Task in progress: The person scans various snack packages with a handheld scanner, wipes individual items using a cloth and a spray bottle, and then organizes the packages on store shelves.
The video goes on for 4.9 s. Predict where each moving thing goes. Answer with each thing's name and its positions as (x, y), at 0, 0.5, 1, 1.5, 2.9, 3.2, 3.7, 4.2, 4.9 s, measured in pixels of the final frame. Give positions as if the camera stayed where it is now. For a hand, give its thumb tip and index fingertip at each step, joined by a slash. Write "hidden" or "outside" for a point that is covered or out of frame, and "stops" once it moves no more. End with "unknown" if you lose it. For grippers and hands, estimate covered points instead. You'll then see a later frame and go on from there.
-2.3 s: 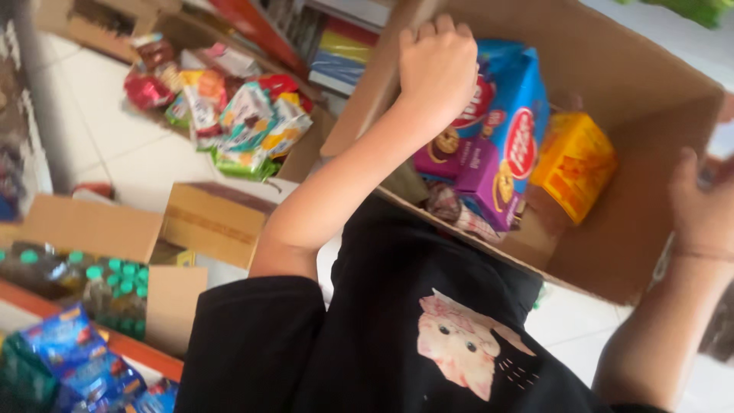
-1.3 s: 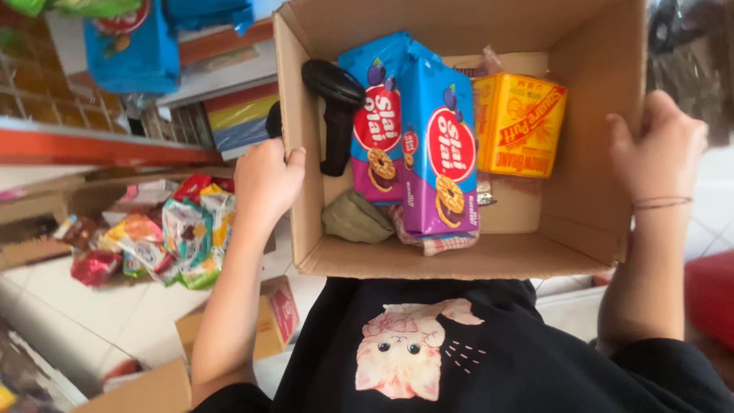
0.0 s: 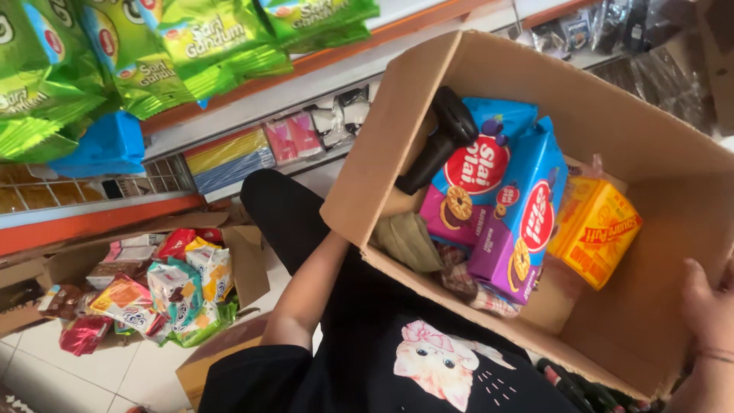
open cardboard box of snacks: (539, 212) (541, 223) (514, 206) (457, 185) (383, 130) (381, 127) (377, 147) stops
blue and purple Slai O'lai pack: (522, 212) (522, 212) (522, 212) (522, 212) (522, 212) (522, 212) (376, 134) (407, 118) (410, 129)
red and white checkered cloth: (473, 289) (473, 289) (473, 289) (473, 289) (473, 289) (473, 289) (473, 289) (403, 185) (321, 165)
left hand: (396, 190)/(391, 197) (396, 186)/(392, 197) (298, 183)/(304, 200) (303, 212)/(293, 220) (284, 178)/(277, 193) (285, 173)/(277, 189) (368, 191)/(360, 172) (395, 209)/(401, 168) (302, 183)/(296, 162)
right hand: (691, 260)/(704, 251) (690, 247)/(706, 252) (673, 224)/(677, 221) (606, 138)/(611, 135) (488, 80)/(506, 85) (488, 77)/(504, 82) (439, 145)/(452, 144) (438, 139)/(448, 113) (444, 146)/(448, 123)

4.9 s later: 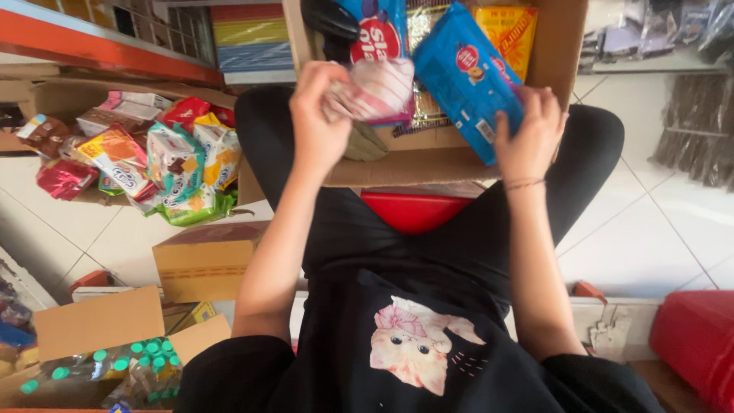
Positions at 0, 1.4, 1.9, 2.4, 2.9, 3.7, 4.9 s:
blue and purple Slai O'lai pack: (470, 83) (466, 127) stops
red and white checkered cloth: (373, 92) (446, 155) stops
green spray bottle: hidden hidden (577, 223) (528, 233) (534, 253) (700, 303) (647, 70)
left hand: (338, 106)/(340, 79) (426, 175)/(441, 136) (581, 250)/(609, 245) (546, 276)/(554, 269) (545, 277)/(553, 268) (710, 367)/outside outside
right hand: (502, 115)/(517, 89) (481, 164)/(484, 138) (569, 262)/(578, 255) (517, 249)/(528, 250) (540, 265)/(547, 262) (708, 340)/(727, 337) (636, 79)/(679, 50)

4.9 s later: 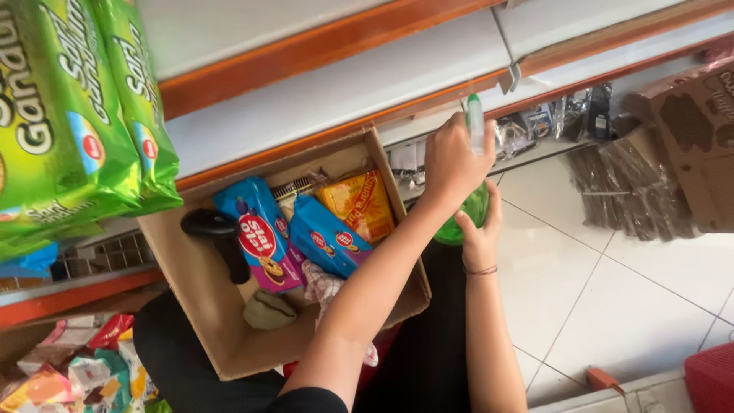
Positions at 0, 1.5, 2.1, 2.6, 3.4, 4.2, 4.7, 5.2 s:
green spray bottle: (464, 201) (307, 259) (238, 285) (204, 297) (147, 312) (137, 312) (155, 312) (180, 334)
blue and yellow Slai O'lai pack: (29, 262) (29, 262) (29, 262) (29, 262) (29, 262) (59, 227) (79, 226) (104, 233)
blue and yellow Slai O'lai pack: hidden (106, 204) (106, 204) (106, 204) (106, 204) (113, 209) (122, 214) (131, 226)
left hand: (493, 123)/(474, 132) (285, 184)/(285, 197) (190, 225)/(197, 233) (132, 260)/(140, 260) (63, 309)/(48, 284) (31, 318)/(25, 282) (52, 313)/(52, 273) (114, 339)/(104, 310)
right hand: (455, 213)/(481, 180) (435, 205)/(436, 187) (383, 230)/(385, 212) (324, 241)/(318, 229) (148, 212)/(160, 213) (174, 220)/(177, 217) (164, 230)/(169, 217) (184, 258)/(184, 233)

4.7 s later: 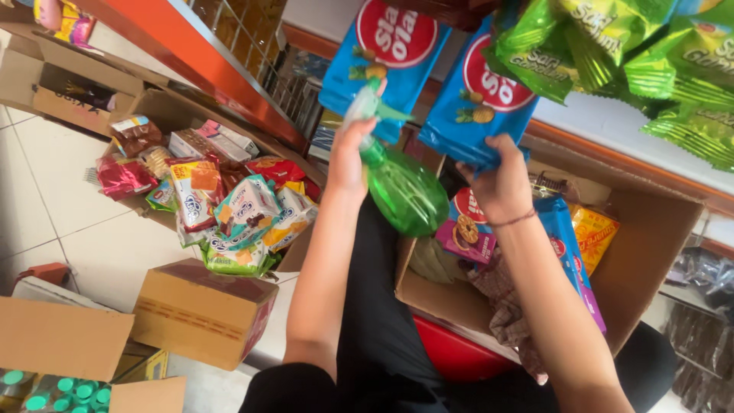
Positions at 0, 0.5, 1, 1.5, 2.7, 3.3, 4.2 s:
green spray bottle: (401, 184) (394, 217) (408, 323) (445, 382) outside outside (563, 365)
blue and yellow Slai O'lai pack: (384, 55) (389, 78) (449, 186) (565, 260) (707, 329) outside outside
blue and yellow Slai O'lai pack: (484, 92) (486, 109) (572, 231) outside outside outside hidden
left hand: (370, 121)/(377, 85) (369, 179)/(366, 146) (381, 282)/(392, 241) (425, 336)/(453, 293) (507, 398)/(539, 351) outside (578, 333)/(597, 297)
right hand: (492, 133)/(488, 122) (481, 167)/(488, 145) (536, 300)/(556, 259) outside outside outside/(700, 376) outside

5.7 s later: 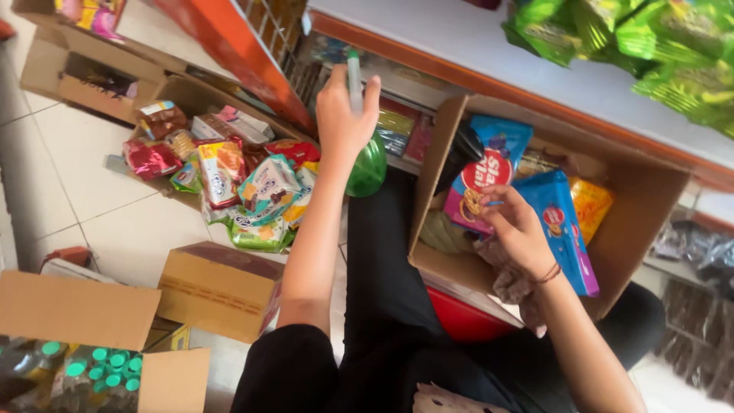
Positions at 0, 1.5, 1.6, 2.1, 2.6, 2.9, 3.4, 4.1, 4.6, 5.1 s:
green spray bottle: (364, 155) (451, 217) stops
olive green cloth: (444, 233) (558, 276) (553, 296) (647, 167) outside outside outside outside outside outside
left hand: (375, 77)/(359, 76) (525, 270)/(556, 219) (550, 313)/(585, 261) (635, 185)/(633, 152) (632, 157)/(664, 136) outside (706, 172)/outside outside (713, 182)/outside outside
right hand: (489, 211)/(488, 195) (580, 305)/(584, 294) (580, 319)/(585, 308) (702, 275)/(716, 263) outside outside outside outside outside outside

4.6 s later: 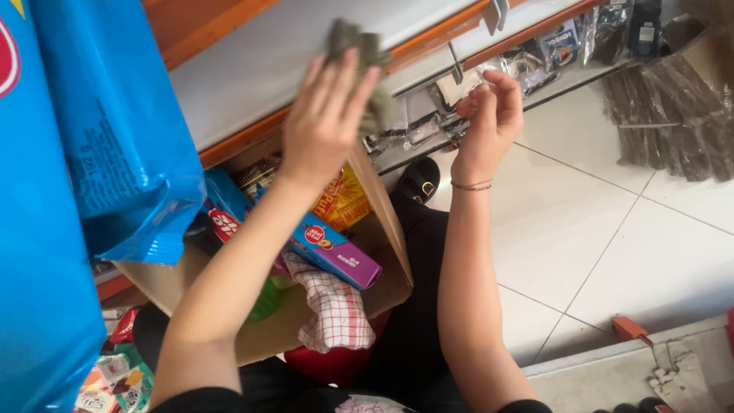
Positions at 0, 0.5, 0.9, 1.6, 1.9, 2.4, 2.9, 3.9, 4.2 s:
blue and yellow Slai O'lai pack: (40, 229) (40, 229) (40, 229) (40, 229) (40, 229) (40, 229) (40, 229) (167, 61) (202, 42)
olive green cloth: (361, 71) (453, 45) (288, 147) hidden hidden hidden (239, 181) (234, 172) (211, 175)
left hand: (359, 94)/(371, 66) (433, 52)/(458, 15) (260, 128)/(264, 110) (234, 180)/(233, 163) (275, 184)/(278, 172) (304, 158)/(302, 147) (229, 198)/(202, 157) (224, 179)/(202, 146) (197, 184)/(184, 156)
right hand: (484, 87)/(484, 75) (471, 85)/(482, 67) (470, 86)/(469, 71) (333, 139)/(338, 125) (345, 127)/(344, 106) (319, 137)/(322, 111) (283, 180)/(305, 147) (192, 80)/(231, 111) (236, 161)/(254, 185)

